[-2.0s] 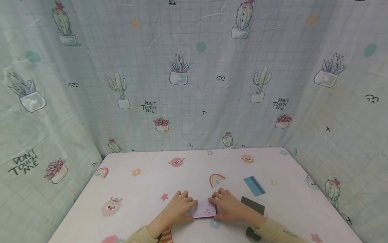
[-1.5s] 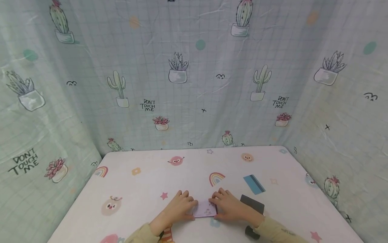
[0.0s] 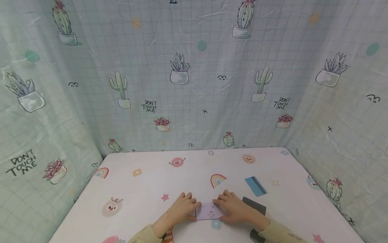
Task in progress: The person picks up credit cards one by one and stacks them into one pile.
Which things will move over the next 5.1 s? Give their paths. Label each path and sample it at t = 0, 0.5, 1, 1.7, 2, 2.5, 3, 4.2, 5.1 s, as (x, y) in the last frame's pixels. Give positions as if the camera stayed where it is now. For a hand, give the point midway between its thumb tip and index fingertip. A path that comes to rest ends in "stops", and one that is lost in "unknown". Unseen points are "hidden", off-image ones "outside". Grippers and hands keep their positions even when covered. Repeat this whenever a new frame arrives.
left hand: (197, 215) (197, 215) (197, 214) (197, 215) (198, 213) (212, 209) (226, 208) (248, 209) unknown
right hand: (214, 211) (214, 212) (214, 212) (218, 213) (224, 210) (232, 212) (244, 210) (257, 212) (256, 211)

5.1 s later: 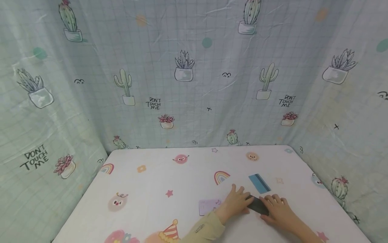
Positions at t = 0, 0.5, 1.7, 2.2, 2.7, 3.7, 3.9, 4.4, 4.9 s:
black card: (258, 205) (257, 205) (258, 207) (258, 206) (257, 206) (250, 206) (248, 206) (240, 205) (231, 205)
right hand: (260, 209) (260, 208) (260, 210) (259, 210) (258, 209) (250, 209) (249, 209) (242, 208) (235, 209)

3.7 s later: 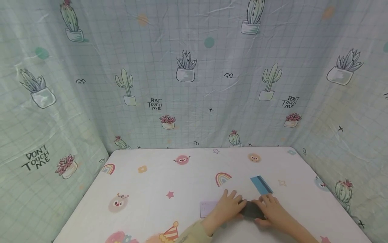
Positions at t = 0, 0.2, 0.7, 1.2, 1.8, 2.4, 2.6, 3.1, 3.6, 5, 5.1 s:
black card: (252, 210) (250, 210) (241, 208) (231, 209) (225, 209) (219, 211) (217, 212) (212, 212) stops
left hand: (244, 211) (242, 210) (234, 210) (224, 211) (217, 212) (210, 214) (208, 215) (203, 215) stops
right hand: (252, 212) (250, 212) (243, 211) (236, 211) (232, 211) (226, 212) (224, 213) (219, 213) stops

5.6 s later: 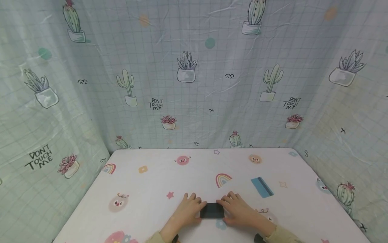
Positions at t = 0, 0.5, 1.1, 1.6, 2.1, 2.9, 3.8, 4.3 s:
left hand: (203, 213) (203, 212) (203, 212) (203, 212) (207, 207) (230, 198) (253, 189) (254, 188)
right hand: (218, 212) (218, 212) (218, 212) (221, 213) (229, 211) (253, 206) (264, 198) (264, 195)

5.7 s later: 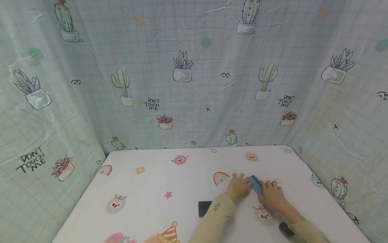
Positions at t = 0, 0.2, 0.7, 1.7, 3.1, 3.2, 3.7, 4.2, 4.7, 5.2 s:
blue card with dark stripe: (256, 184) (256, 186) (256, 190) (256, 191) (250, 193) (249, 193) (241, 197) (235, 201) (226, 204) (219, 207)
left hand: (250, 189) (250, 190) (250, 191) (250, 191) (241, 193) (240, 193) (234, 198) (228, 203) (219, 207) (211, 210)
right hand: (260, 189) (260, 190) (259, 191) (258, 192) (251, 195) (250, 195) (244, 198) (238, 201) (231, 205) (224, 209)

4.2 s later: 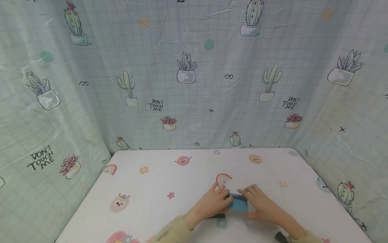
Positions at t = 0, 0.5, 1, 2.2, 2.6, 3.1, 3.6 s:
blue card with dark stripe: (237, 202) (228, 206) (221, 209) (214, 210) stops
left hand: (230, 204) (221, 209) (213, 211) (204, 214) stops
right hand: (240, 203) (233, 207) (226, 210) (220, 210) stops

